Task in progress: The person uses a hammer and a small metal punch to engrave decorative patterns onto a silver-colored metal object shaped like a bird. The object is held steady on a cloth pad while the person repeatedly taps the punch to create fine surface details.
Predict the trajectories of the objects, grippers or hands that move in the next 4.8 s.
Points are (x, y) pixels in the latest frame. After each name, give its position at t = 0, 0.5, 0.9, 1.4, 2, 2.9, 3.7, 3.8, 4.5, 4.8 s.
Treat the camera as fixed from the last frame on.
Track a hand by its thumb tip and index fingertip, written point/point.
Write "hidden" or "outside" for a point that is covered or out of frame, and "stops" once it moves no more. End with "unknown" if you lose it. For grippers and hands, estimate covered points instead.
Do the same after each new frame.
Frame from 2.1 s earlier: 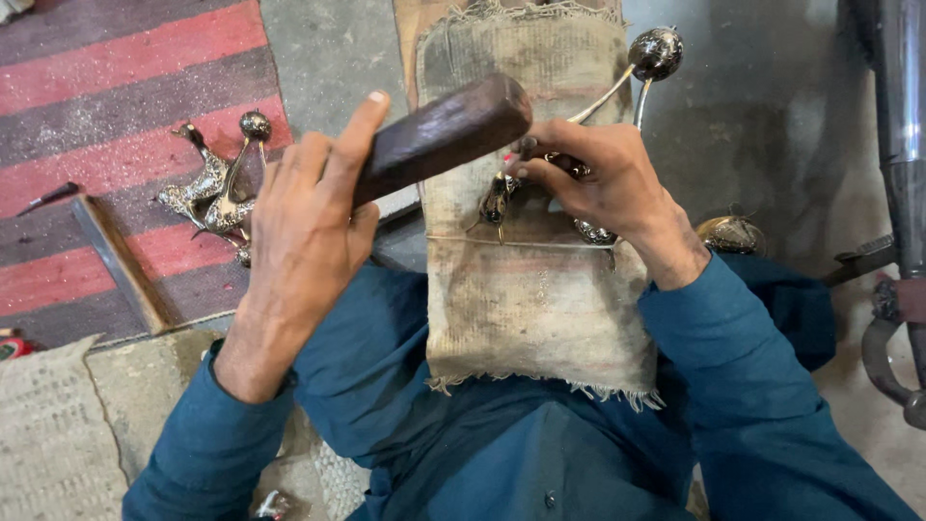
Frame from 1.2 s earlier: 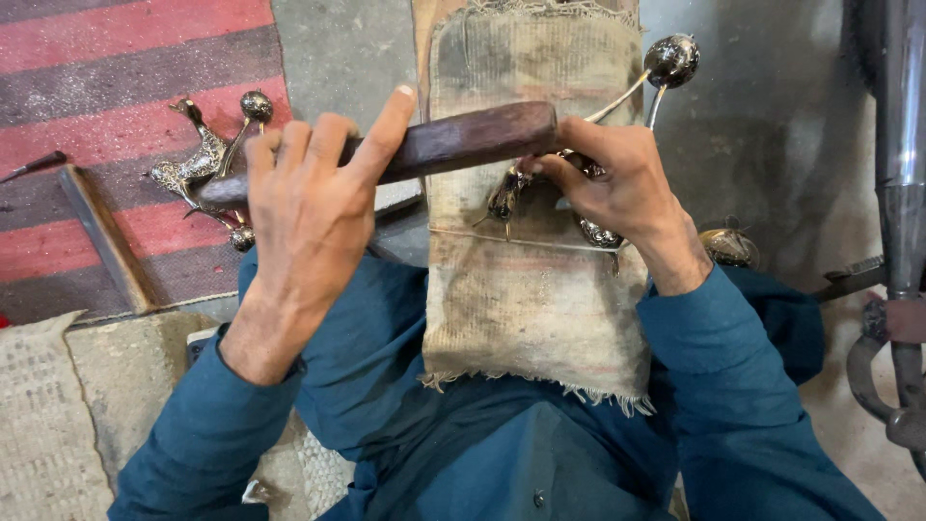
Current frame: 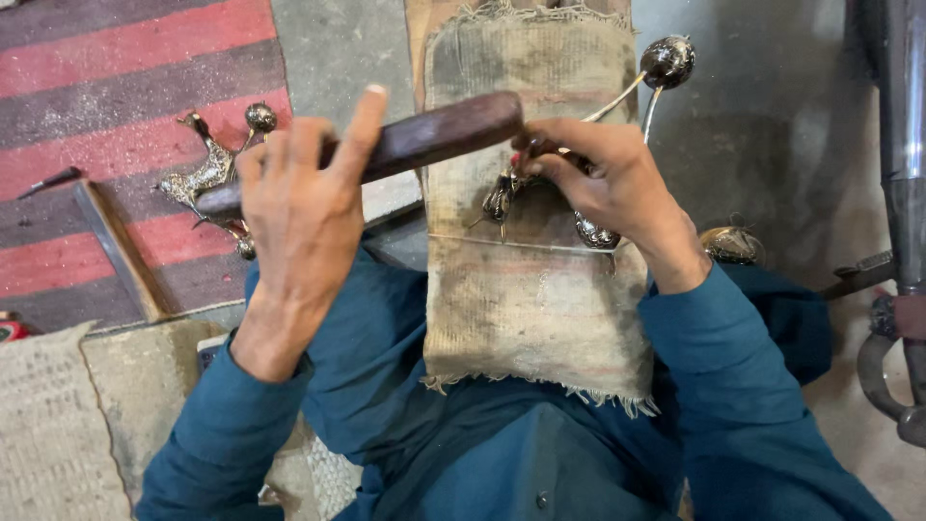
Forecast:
dark wooden mallet stick: (368, 156) (394, 173) (398, 156) (379, 160) (396, 151) (384, 159) (355, 188) (364, 202) (410, 175) (411, 170)
small metal punch with red band: (530, 151) (538, 149) (536, 148) (534, 149) (531, 151) hidden (593, 130) (579, 140) (561, 150) hidden
left hand: (343, 162)/(373, 94) (390, 224)/(370, 126) (369, 186)/(391, 99) (359, 160)/(396, 88) (364, 152)/(394, 92) (374, 164)/(391, 93) (362, 229)/(338, 157) (369, 243)/(347, 177) (377, 207)/(390, 128) (386, 173)/(426, 107)
right hand: (534, 162)/(522, 129) (536, 165)/(535, 139) (538, 165)/(538, 139) (538, 166)/(530, 142) (538, 166)/(527, 141) (536, 168)/(525, 147) (593, 137)/(590, 114) (578, 154)/(574, 131) (552, 158)/(553, 132) (557, 164)/(555, 130)

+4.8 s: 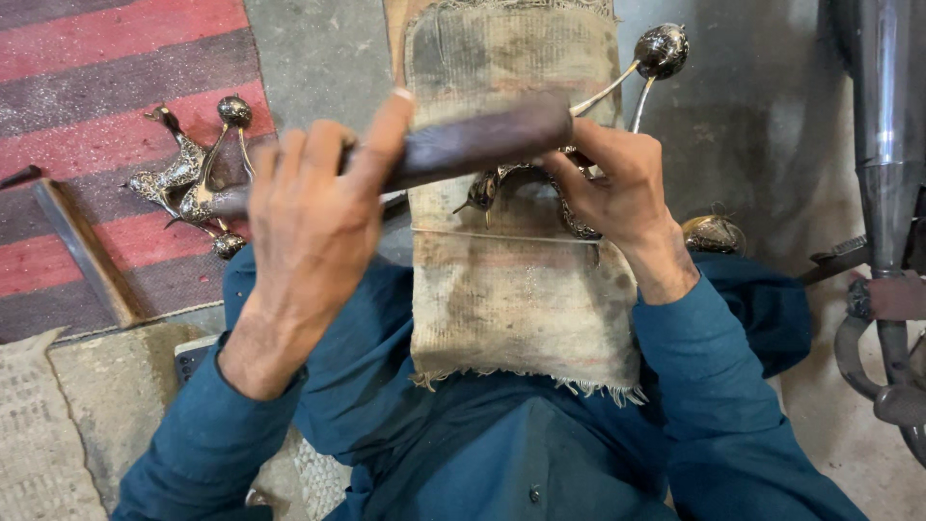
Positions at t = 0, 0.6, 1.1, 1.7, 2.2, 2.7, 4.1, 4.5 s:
dark wooden mallet stick: (394, 162) (406, 156) (388, 153) (409, 147) (395, 151) (395, 150) (366, 190) (402, 196)
small metal punch with red band: hidden hidden hidden (538, 144) (537, 148) (535, 152) (572, 139) (563, 149)
left hand: (368, 166)/(407, 96) (363, 162)/(408, 105) (368, 153)/(405, 90) (371, 155)/(402, 97) (376, 151)/(401, 86) (380, 166)/(391, 93) (383, 240)/(342, 169) (389, 236)/(373, 163)
right hand: (542, 155)/(539, 120) (539, 155)/(537, 118) (544, 154)/(534, 127) (543, 154)/(531, 129) (541, 155)/(531, 132) (541, 156)/(528, 129) (570, 153)/(570, 129) (563, 155)/(564, 137)

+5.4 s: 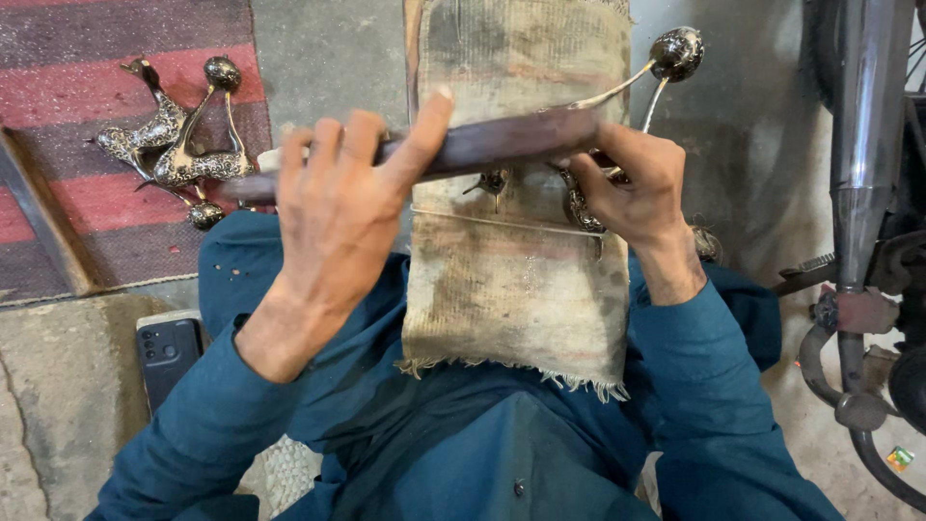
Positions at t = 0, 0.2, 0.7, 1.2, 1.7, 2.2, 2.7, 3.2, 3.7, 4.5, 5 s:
dark wooden mallet stick: (412, 156) (439, 145) (441, 145) (423, 143) (438, 126) (441, 122) (423, 131) (414, 144) (441, 116) (433, 96) (407, 77)
small metal punch with red band: hidden hidden hidden hidden (565, 141) (561, 138) (561, 138) (590, 138) (582, 144) (571, 150) (583, 136)
left hand: (392, 158)/(435, 98) (382, 150)/(434, 95) (399, 153)/(439, 94) (395, 145)/(440, 80) (402, 150)/(434, 63) (387, 139)/(440, 71) (391, 151)/(435, 64) (403, 209)/(388, 112) (390, 164)/(428, 66) (415, 88)/(493, 22) (393, 80)/(475, 14)
right hand: (568, 151)/(563, 131) (564, 153)/(565, 136) (564, 151)/(564, 132) (564, 151)/(561, 131) (564, 147)/(561, 130) (570, 145)/(560, 121) (563, 148)/(557, 126) (586, 146)/(593, 122) (577, 150)/(583, 130) (572, 152)/(578, 135) (578, 143)/(589, 108)

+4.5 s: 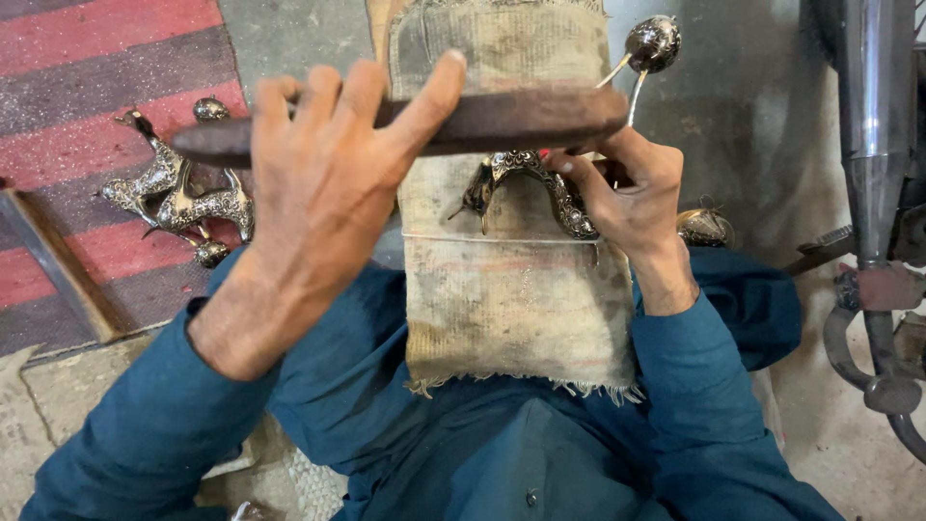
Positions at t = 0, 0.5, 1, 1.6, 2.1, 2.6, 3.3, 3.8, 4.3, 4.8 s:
dark wooden mallet stick: (405, 126) (378, 109) (403, 112) (423, 109) (434, 98) (407, 94) (407, 89) (373, 95) (341, 249) (365, 245)
small metal punch with red band: (558, 153) (568, 140) (557, 150) (566, 141) (566, 136) (562, 140) (561, 140) (597, 123) (668, 177) (594, 246)
thin white string: (501, 240) (501, 240) (501, 240) (501, 240) (501, 240) (501, 240) (501, 240) (501, 240) (501, 240) (530, 238)
left hand: (387, 119)/(454, 48) (366, 111)/(437, 39) (388, 110)/(453, 37) (390, 102)/(466, 27) (393, 142)/(431, 35) (395, 102)/(459, 13) (393, 84)/(462, 6) (340, 157)/(354, 56) (354, 277)/(359, 204) (486, 217)/(492, 146)
right hand: (560, 155)/(564, 138) (564, 147)/(571, 111) (564, 149)/(563, 131) (568, 149)/(567, 128) (561, 144)/(567, 119) (564, 144)/(563, 114) (557, 144)/(559, 121) (590, 124)/(596, 102) (677, 176)/(673, 170) (593, 245)/(592, 222)

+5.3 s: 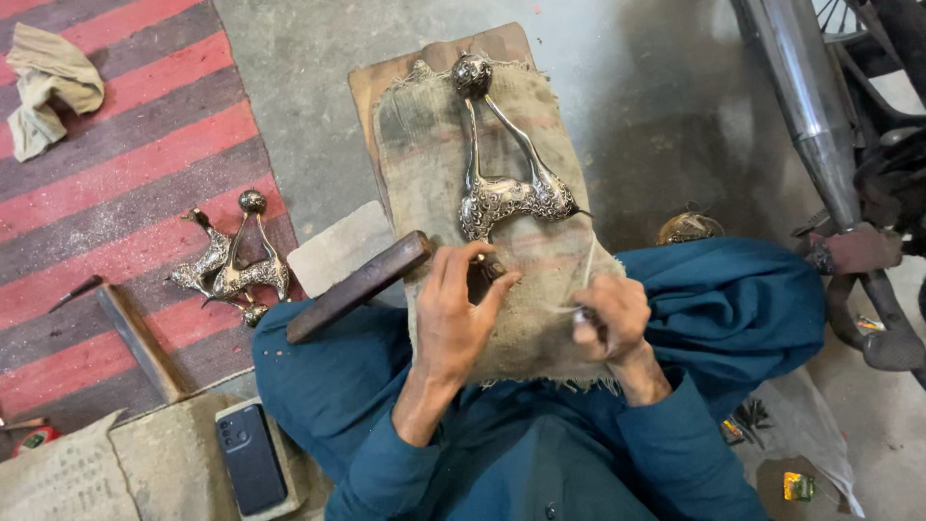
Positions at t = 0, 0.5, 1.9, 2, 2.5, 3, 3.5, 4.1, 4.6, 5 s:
dark wooden mallet stick: (359, 287) (359, 287) (370, 282) (369, 282) (373, 293) (327, 336) (359, 354) (383, 290) (375, 265) (367, 258)
small metal punch with red band: (590, 318) (544, 266) (554, 285) (553, 284) (568, 273) (580, 206) (477, 196) (475, 197) (474, 210) (474, 206)
engraved silver long-legged figurine on ball: (515, 197) (515, 197) (511, 202) (511, 202) (503, 213) stops
thin white string: (557, 308) (524, 269) (483, 255) stops
left hand: (514, 279)/(485, 247) (502, 286)/(499, 250) (409, 251)/(420, 246) (427, 267)/(440, 261) (440, 276)/(453, 266) (341, 339)/(346, 330) (406, 379)/(365, 341) (396, 329)/(346, 258) (366, 284)/(373, 206) (361, 271)/(373, 195)
right hand: (570, 317)/(573, 301) (534, 262)/(528, 246) (534, 276)/(540, 273) (533, 277)/(538, 271) (549, 266)/(545, 248) (569, 213)/(562, 196) (481, 213)/(470, 193) stops

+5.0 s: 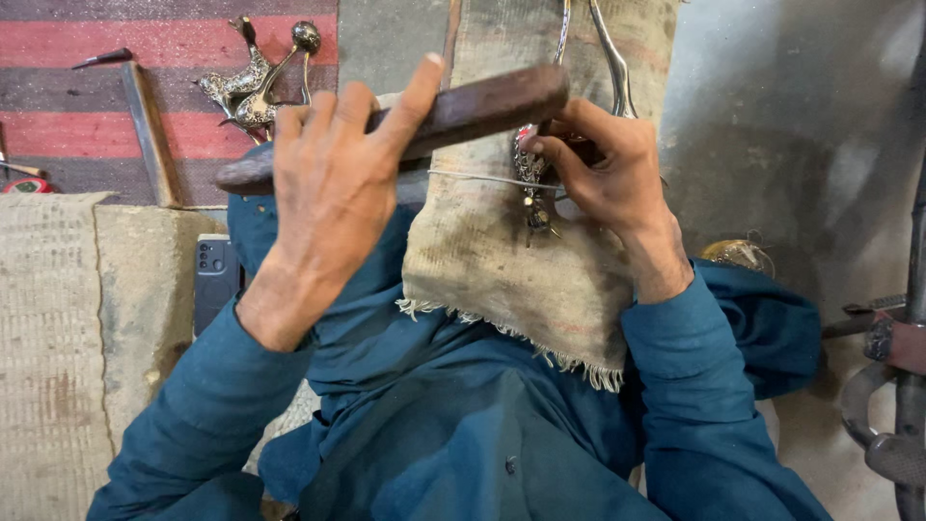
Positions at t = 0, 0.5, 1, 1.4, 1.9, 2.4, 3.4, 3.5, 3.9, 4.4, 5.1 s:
dark wooden mallet stick: (396, 133) (407, 125) (402, 113) (380, 122) (395, 110) (383, 130) (356, 162) (375, 146) (407, 55) (388, 27) (393, 28)
small metal punch with red band: (532, 132) (530, 133) (528, 129) (524, 129) (524, 132) (576, 107) (578, 128) (577, 129) (575, 125) (565, 125) (558, 123)
left hand: (386, 148)/(430, 60) (386, 139)/(422, 51) (381, 146)/(408, 62) (359, 143)/(399, 57) (372, 150)/(398, 59) (365, 176)/(367, 81) (390, 203)/(362, 163) (385, 190)/(363, 128) (376, 95)/outside (404, 15)/outside (397, 40)/outside
right hand: (530, 140)/(534, 116) (531, 143)/(535, 116) (530, 148)/(533, 121) (526, 145)/(527, 108) (525, 150)/(527, 121) (576, 115)/(579, 94) (567, 138)/(578, 117) (567, 136)/(579, 118) (566, 132)/(578, 111) (561, 130)/(578, 100) (552, 130)/(569, 95)

